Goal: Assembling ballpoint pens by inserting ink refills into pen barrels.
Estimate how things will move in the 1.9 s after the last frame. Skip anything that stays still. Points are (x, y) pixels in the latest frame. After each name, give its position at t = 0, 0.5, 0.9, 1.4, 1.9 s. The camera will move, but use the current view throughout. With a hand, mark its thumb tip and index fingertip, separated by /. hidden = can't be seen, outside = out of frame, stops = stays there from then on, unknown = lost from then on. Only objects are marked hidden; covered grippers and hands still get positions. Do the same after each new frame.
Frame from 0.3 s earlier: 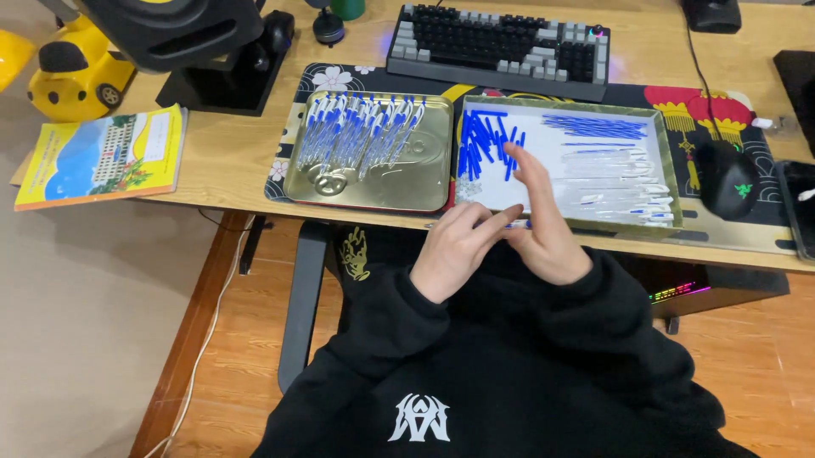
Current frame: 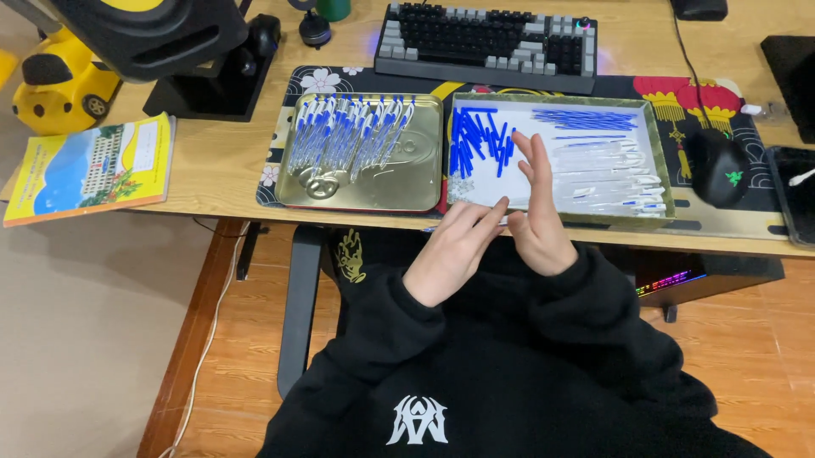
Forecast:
clear ballpoint pen with blue and white top: (474, 226) (476, 219) (490, 205) (491, 214) (414, 151)
left hand: (502, 230)/(511, 208) (498, 223)/(505, 203) (491, 211)/(490, 196) (507, 219)/(505, 204) (416, 158)/(416, 144)
right hand: (515, 222)/(539, 136) (529, 218)/(527, 137) (559, 204)/(560, 123) (549, 196)/(558, 130) (615, 148)/(642, 105)

